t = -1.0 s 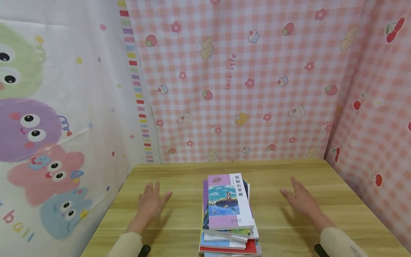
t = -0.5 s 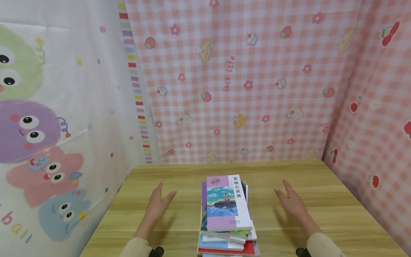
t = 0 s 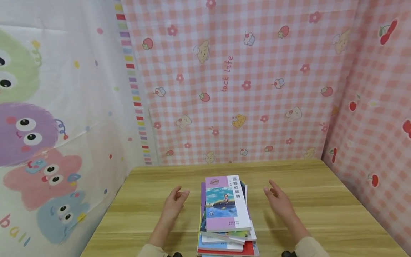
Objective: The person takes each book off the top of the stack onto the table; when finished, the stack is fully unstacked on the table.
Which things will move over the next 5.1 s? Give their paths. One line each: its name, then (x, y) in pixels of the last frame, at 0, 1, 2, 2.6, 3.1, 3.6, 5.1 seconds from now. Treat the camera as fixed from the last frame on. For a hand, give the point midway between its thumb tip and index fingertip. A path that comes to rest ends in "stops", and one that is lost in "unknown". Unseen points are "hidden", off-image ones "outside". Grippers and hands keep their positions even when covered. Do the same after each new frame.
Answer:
pink and white book with whale cover: (227, 203) (226, 203) (221, 201) (216, 200) (210, 196) (182, 181) (152, 182)
left hand: (185, 185) (209, 199) (205, 207) (198, 203) (192, 200) (169, 188) (137, 184)
right hand: (263, 181) (246, 189) (241, 196) stops

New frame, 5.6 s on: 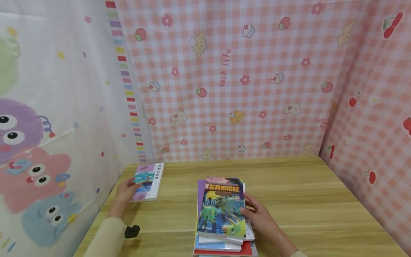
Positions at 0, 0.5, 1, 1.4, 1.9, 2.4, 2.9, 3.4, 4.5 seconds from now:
dark green adventure comic book: (222, 208) (222, 208) (222, 208) (222, 208) (221, 208) (219, 208) (216, 209) (213, 209) (188, 187)
left hand: (140, 178) (155, 176) (176, 184) (192, 197) (201, 208) (201, 211) (197, 213) (193, 212) (170, 193)

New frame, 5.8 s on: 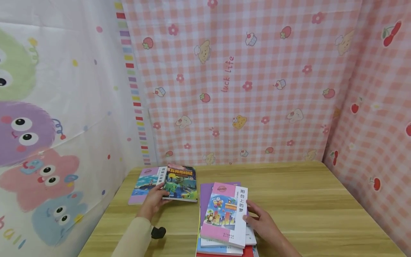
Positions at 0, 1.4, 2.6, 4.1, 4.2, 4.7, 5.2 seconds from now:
pink and white book with colorful city cover: (225, 213) (225, 213) (219, 213) (211, 218) (209, 217) (190, 206) (164, 210)
left hand: (168, 185) (187, 191) (201, 215) (193, 218) (190, 217) (171, 212) (148, 218)

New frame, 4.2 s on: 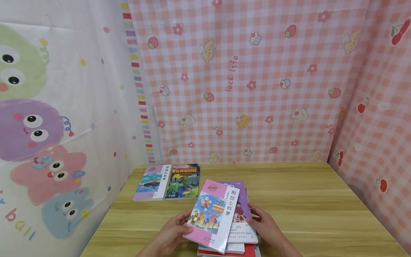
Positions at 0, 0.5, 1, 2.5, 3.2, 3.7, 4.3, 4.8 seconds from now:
pink and white book with colorful city cover: (212, 215) (193, 204) (168, 207) hidden (131, 226) stops
purple book with family illustration: (240, 213) (240, 213) (240, 213) (240, 213) (240, 213) (240, 213) (240, 213) (222, 215)
left hand: (193, 215) (174, 210) (152, 214) unknown

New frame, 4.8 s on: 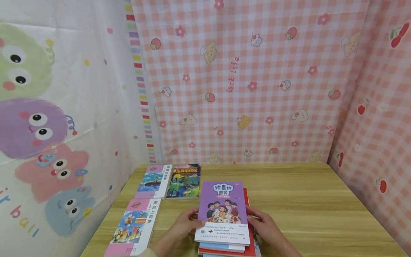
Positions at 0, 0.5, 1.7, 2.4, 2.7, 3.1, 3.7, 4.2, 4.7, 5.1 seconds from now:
purple book with family illustration: (223, 211) (214, 211) (171, 218) (175, 227) stops
blue and white book with countryside cover: (222, 247) (222, 247) (222, 247) (222, 247) (222, 247) (222, 247) (222, 247) (222, 247) (222, 247) (223, 218)
left hand: (204, 212) (195, 209) (154, 218) (157, 229) (157, 226) (155, 222) (160, 213) (180, 212) (198, 214) (202, 215)

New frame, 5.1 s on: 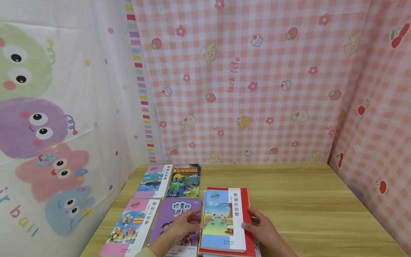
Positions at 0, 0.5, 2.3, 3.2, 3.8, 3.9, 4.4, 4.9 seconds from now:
blue and white book with countryside cover: (223, 218) (234, 215) (270, 184) (264, 179) stops
red book with white title label: (248, 221) (248, 221) (248, 221) (248, 221) (248, 221) (248, 221) (230, 219) (234, 218)
right hand: (242, 211) (245, 211) (281, 186) (275, 179) (255, 189) (252, 194) (246, 208) (248, 211)

